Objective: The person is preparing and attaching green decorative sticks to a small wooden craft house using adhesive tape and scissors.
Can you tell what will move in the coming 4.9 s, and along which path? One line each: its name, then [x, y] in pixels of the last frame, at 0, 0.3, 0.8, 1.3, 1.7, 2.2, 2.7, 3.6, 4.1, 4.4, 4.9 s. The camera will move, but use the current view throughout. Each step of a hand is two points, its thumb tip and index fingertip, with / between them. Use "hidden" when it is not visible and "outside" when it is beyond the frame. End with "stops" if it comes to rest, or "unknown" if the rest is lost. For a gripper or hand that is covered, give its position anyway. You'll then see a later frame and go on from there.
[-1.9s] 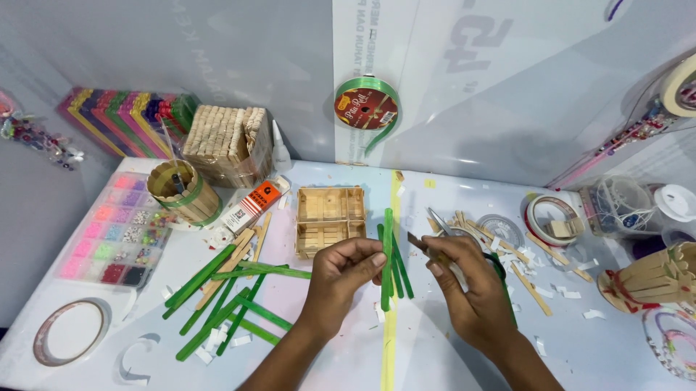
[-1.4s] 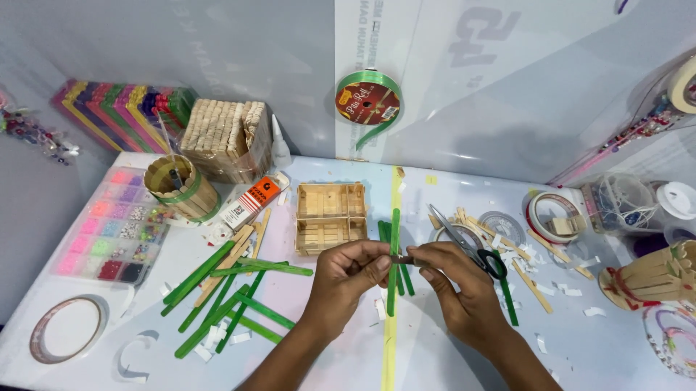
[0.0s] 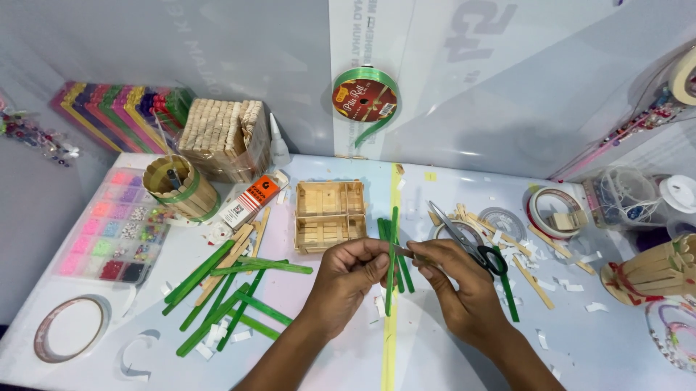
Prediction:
green craft stick: [391, 261] [392, 261] [393, 264] [393, 264] [394, 266] [397, 268] [396, 262] [399, 263] [416, 277] [417, 282] [351, 236]
yellow utility knife: [428, 261] [427, 261] [431, 257] [430, 259] [432, 258] [438, 256] [445, 268] [450, 285] [461, 285] [460, 287] [485, 289]
left hand: [387, 261]/[393, 250] [387, 261]/[393, 250] [390, 263]/[397, 253] [389, 264]/[397, 252] [391, 265]/[399, 254] [392, 268]/[399, 259] [393, 261]/[393, 254] [396, 264]/[396, 256] [413, 282]/[416, 277] [424, 289]/[421, 291] [353, 230]/[346, 224]
right hand: [425, 269]/[412, 244] [424, 268]/[411, 244] [429, 265]/[418, 241] [426, 267]/[415, 243] [428, 265]/[418, 240] [435, 263]/[427, 237] [441, 253]/[425, 236] [417, 277]/[413, 277] [431, 260]/[431, 248] [442, 254]/[431, 262] [458, 274]/[465, 285]

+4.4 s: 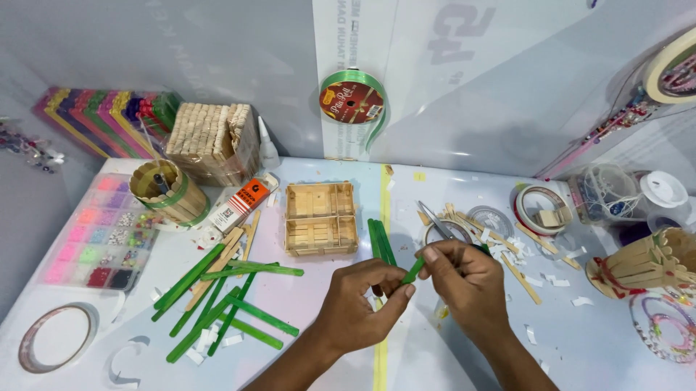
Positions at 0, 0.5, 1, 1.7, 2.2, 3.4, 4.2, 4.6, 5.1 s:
green craft stick: [406, 281] [340, 237] [349, 239] [290, 211] [291, 211] [371, 249] [390, 249] [403, 230] [420, 242]
yellow utility knife: [447, 285] [473, 286] [478, 262] [434, 244] [431, 251] [428, 279] stops
left hand: [412, 288]/[409, 289] [341, 231]/[334, 226] [350, 236]/[344, 251] [272, 209]/[288, 217] [273, 209]/[288, 216] [354, 241]/[353, 243] [364, 251]/[364, 239] [345, 246]/[348, 240] [323, 260]/[326, 257]
right hand: [429, 253]/[419, 261] [447, 272]/[454, 283] [468, 241]/[457, 234] [430, 250]/[424, 226] [432, 255]/[410, 233] [413, 276]/[409, 273] [423, 264]/[417, 256] [430, 256]/[419, 247] [445, 243]/[434, 238]

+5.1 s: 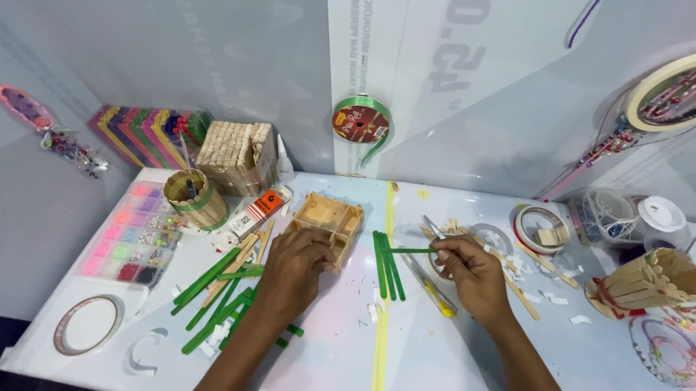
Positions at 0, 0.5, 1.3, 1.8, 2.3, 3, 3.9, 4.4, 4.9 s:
green craft stick: [420, 251] [412, 243] [409, 239] [367, 260] [361, 261] [357, 263] stops
small wooden craft house: [325, 229] [327, 242] [353, 243] [358, 245] [357, 247] [355, 248] [355, 249] [351, 247] [349, 247]
left hand: [329, 264]/[332, 260] [335, 279]/[342, 256] [343, 240]/[347, 238] [347, 251]/[353, 239] [346, 261]/[350, 245] [347, 265]/[351, 245] [341, 270]/[347, 251] [339, 270]/[342, 252] [338, 269]/[341, 254]
right hand: [443, 252]/[433, 247] [444, 253]/[435, 246] [443, 245]/[431, 239] [406, 251]/[402, 243] [402, 253]/[403, 245] [397, 255]/[401, 245] [394, 262]/[395, 240] [392, 269]/[392, 252] [392, 266]/[392, 251]

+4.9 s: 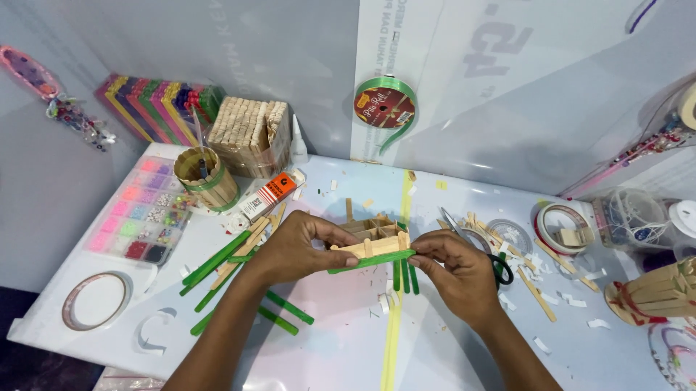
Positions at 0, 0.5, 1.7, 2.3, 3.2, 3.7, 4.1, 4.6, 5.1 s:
green craft stick: [372, 261] [371, 260] [361, 252] [354, 250] [359, 227] [361, 223] [358, 224] stops
small wooden craft house: [369, 240] [369, 239] [356, 218] [351, 214] [358, 209] [357, 211] stops
left hand: [357, 263]/[359, 247] [356, 262]/[360, 246] [341, 252]/[348, 235] [336, 250]/[346, 234] [337, 226]/[350, 202] stops
right hand: [412, 262]/[413, 247] [411, 261]/[412, 240] [384, 253]/[384, 248] [377, 250]/[376, 247] [384, 226]/[384, 218] [385, 220]/[382, 217] [383, 223]/[381, 218] [382, 232]/[384, 225] [380, 230]/[383, 224]

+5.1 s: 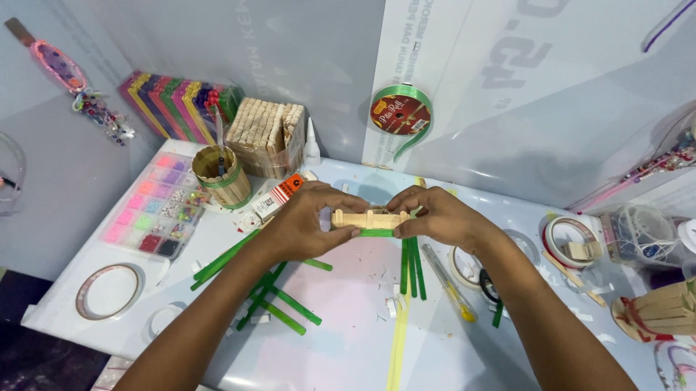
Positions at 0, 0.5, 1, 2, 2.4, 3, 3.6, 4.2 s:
left hand: [353, 231]/[368, 206] [360, 237]/[363, 231] [360, 234]/[362, 227] [361, 231]/[361, 225] [360, 231]/[362, 225] [360, 232]/[363, 226] [346, 226]/[350, 217] [341, 235]/[334, 230]

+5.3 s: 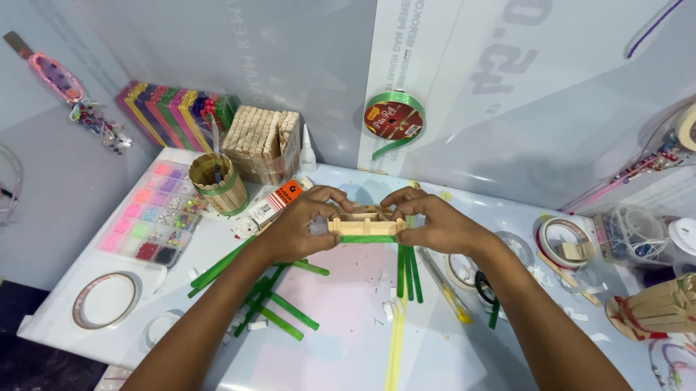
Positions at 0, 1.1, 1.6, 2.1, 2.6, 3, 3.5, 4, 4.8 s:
left hand: [339, 241]/[331, 236] [339, 240]/[336, 240] [332, 240]/[328, 238] [330, 241]/[328, 238] [335, 246]/[332, 242] [337, 250]/[333, 246] [340, 250]/[332, 242] [323, 223]/[327, 210] [325, 217]/[322, 201]
right hand: [397, 239]/[394, 233] [395, 231]/[385, 214] [408, 217]/[405, 198] [399, 236]/[395, 228] [389, 238]/[383, 221] [369, 249]/[372, 240] [366, 251]/[365, 249] [370, 246]/[367, 244] [365, 240]/[369, 235]

